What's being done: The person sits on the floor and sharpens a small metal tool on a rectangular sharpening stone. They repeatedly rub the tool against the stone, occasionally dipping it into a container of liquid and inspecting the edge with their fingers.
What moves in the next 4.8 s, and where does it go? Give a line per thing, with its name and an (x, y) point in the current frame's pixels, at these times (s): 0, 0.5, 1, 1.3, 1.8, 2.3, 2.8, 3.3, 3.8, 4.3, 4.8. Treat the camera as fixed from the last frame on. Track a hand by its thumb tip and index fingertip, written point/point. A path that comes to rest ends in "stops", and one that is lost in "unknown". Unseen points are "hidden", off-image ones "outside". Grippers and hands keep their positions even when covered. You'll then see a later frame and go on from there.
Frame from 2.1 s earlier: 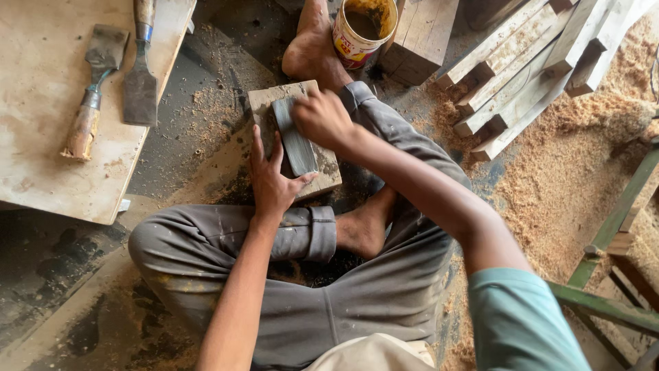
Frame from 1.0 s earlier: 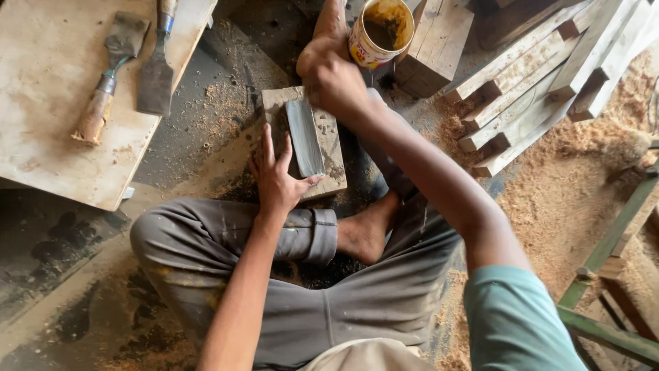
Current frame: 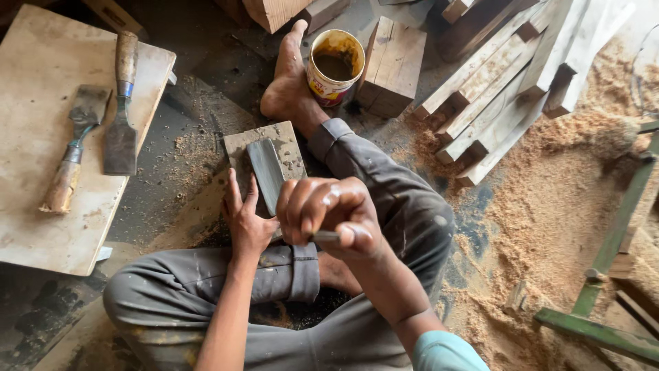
small narrow chisel with black handle: (323, 237) (348, 263) (363, 248) (373, 256) (422, 273) (434, 284) (435, 283) (413, 276) (316, 195) (303, 174) (292, 175)
right hand: (349, 236)/(310, 230) (356, 275)/(333, 249) (378, 256)/(346, 238) (395, 255)/(352, 254) (437, 253)/(402, 283) (461, 267)/(410, 302) (453, 263)/(414, 302) (436, 256)/(395, 297) (327, 168)/(299, 174) (303, 183)/(304, 180) (295, 177)/(303, 173)

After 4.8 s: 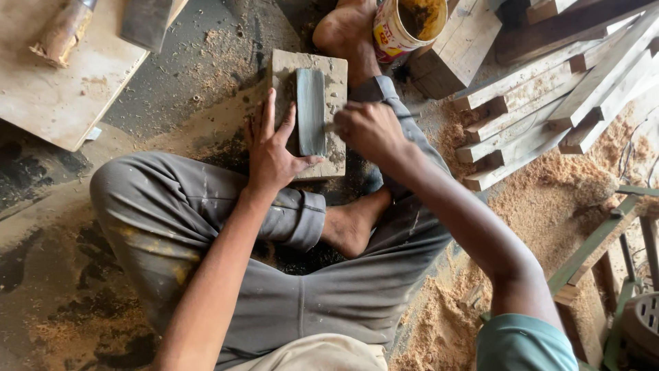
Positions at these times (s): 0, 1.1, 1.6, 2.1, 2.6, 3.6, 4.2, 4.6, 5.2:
small narrow chisel with black handle: (332, 127) (330, 145) (343, 132) (344, 125) (346, 119) (337, 90) (339, 99) (338, 98) (350, 131)
left hand: (327, 164)/(293, 105) (360, 188)/(319, 140) (364, 173)/(320, 132) (362, 158)/(327, 118) (355, 146)/(324, 108) (353, 133)/(313, 84) (358, 135)/(315, 86) (353, 143)/(315, 92) (358, 162)/(330, 124)
right hand: (335, 129)/(343, 129) (331, 153)/(326, 141) (351, 139)/(359, 125) (343, 125)/(350, 114) (346, 120)/(355, 111) (337, 99)/(346, 89) (339, 107)/(344, 94) (339, 107)/(347, 94) (349, 134)/(356, 120)

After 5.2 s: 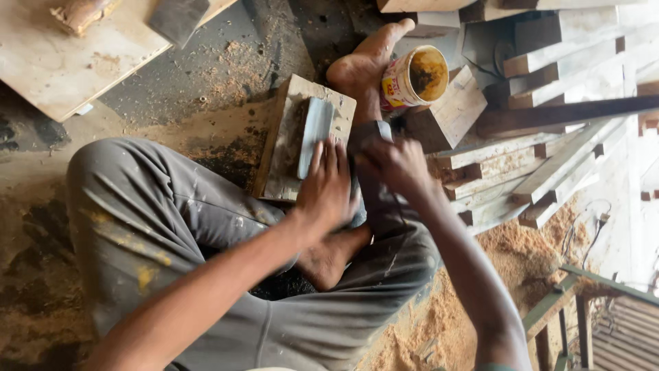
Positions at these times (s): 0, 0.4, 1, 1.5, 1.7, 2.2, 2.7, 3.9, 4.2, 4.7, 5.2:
small narrow chisel with black handle: (355, 157) (359, 111) (353, 154) (352, 154) (351, 164) (351, 154) (346, 162) (353, 124) (352, 164) (355, 158) (349, 153)
left hand: (354, 188)/(337, 146) (361, 157)/(343, 107) (343, 194)/(332, 147) (348, 195)/(332, 142) (339, 191)/(335, 147) (353, 194)/(334, 143) (348, 201)/(330, 147) (352, 169)/(333, 115) (353, 207)/(336, 154) (356, 198)/(335, 145) (354, 197)/(330, 141)
right hand: (357, 159)/(365, 149) (360, 122)/(369, 120) (358, 160)/(362, 149) (357, 156)/(362, 147) (355, 159)/(364, 152) (353, 156)/(362, 148) (349, 161)/(360, 157) (355, 127)/(361, 122) (356, 165)/(366, 157) (359, 157)/(368, 152) (349, 150)/(364, 149)

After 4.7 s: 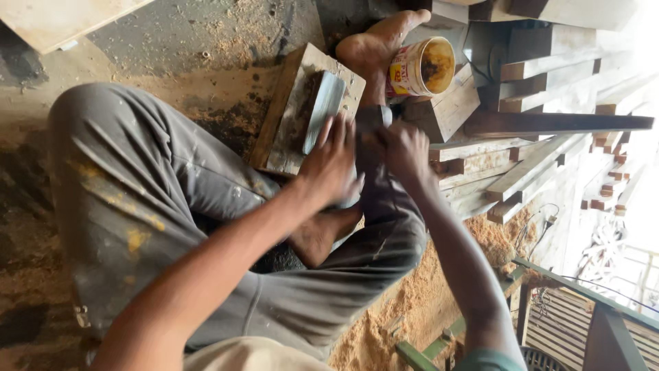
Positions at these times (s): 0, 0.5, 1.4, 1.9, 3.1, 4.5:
small narrow chisel with black handle: (364, 137) (360, 131) (355, 140) (364, 106) (364, 119) (388, 172)
left hand: (362, 178)/(346, 121) (359, 177)/(341, 116) (360, 188)/(335, 127) (373, 163)/(345, 105) (364, 178)/(351, 113) (416, 173)/(402, 138)
right hand: (368, 137)/(377, 132) (359, 128)/(374, 129) (357, 145)/(367, 137) (368, 121)/(376, 118) (366, 123)/(375, 122) (416, 179)/(372, 187)

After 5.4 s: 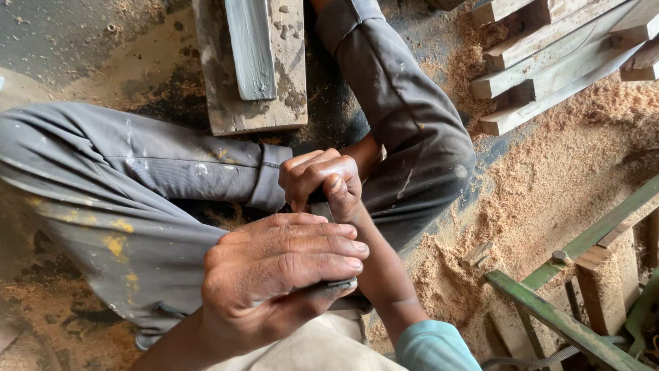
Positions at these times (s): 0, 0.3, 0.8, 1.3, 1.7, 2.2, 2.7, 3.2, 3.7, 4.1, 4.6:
small narrow chisel with black handle: (322, 210) (319, 210) (326, 217) (319, 212) (327, 214) (331, 213) (333, 212) (334, 205) (338, 212) (340, 217) (344, 249)
left hand: (354, 281)/(348, 263) (352, 281)/(353, 263) (345, 293)/(318, 191) (356, 297)/(329, 207) (354, 299)/(349, 209) (361, 294)/(358, 210) (364, 295)/(361, 211) (340, 295)/(342, 191) (354, 276)/(335, 189) (341, 264)/(329, 180) (212, 223)/(295, 174)
right hand: (339, 181)/(300, 207) (334, 182)/(297, 208) (334, 183)/(298, 209) (336, 185)/(301, 216) (339, 182)/(303, 211) (344, 181)/(306, 209) (346, 183)/(308, 204) (350, 180)/(309, 202) (349, 174)/(310, 197) (347, 175)/(312, 197) (342, 194)/(311, 206)

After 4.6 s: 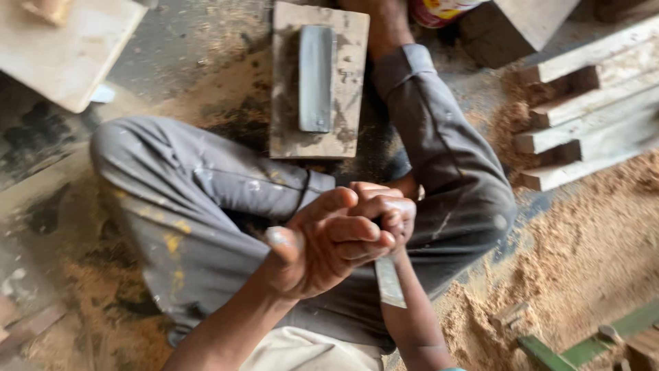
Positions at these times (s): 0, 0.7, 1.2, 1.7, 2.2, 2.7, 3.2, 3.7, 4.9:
small narrow chisel with black handle: (386, 266) (448, 203) (426, 190) (346, 100) (358, 94) (354, 127) (349, 151) (346, 82) (342, 100)
left hand: (276, 225)/(351, 190) outside outside outside (370, 56)/(368, 95) (372, 130)/(363, 122) (376, 150)/(346, 149) (367, 78)/(356, 69) (352, 97)/(348, 91)
right hand: (390, 213)/(358, 222) (470, 183)/(419, 193) (452, 177)/(413, 185) (357, 112)/(366, 114) (363, 114)/(372, 102) (377, 157)/(387, 110) (435, 178)/(420, 165) (446, 186)/(430, 180) (488, 208)/(453, 201)

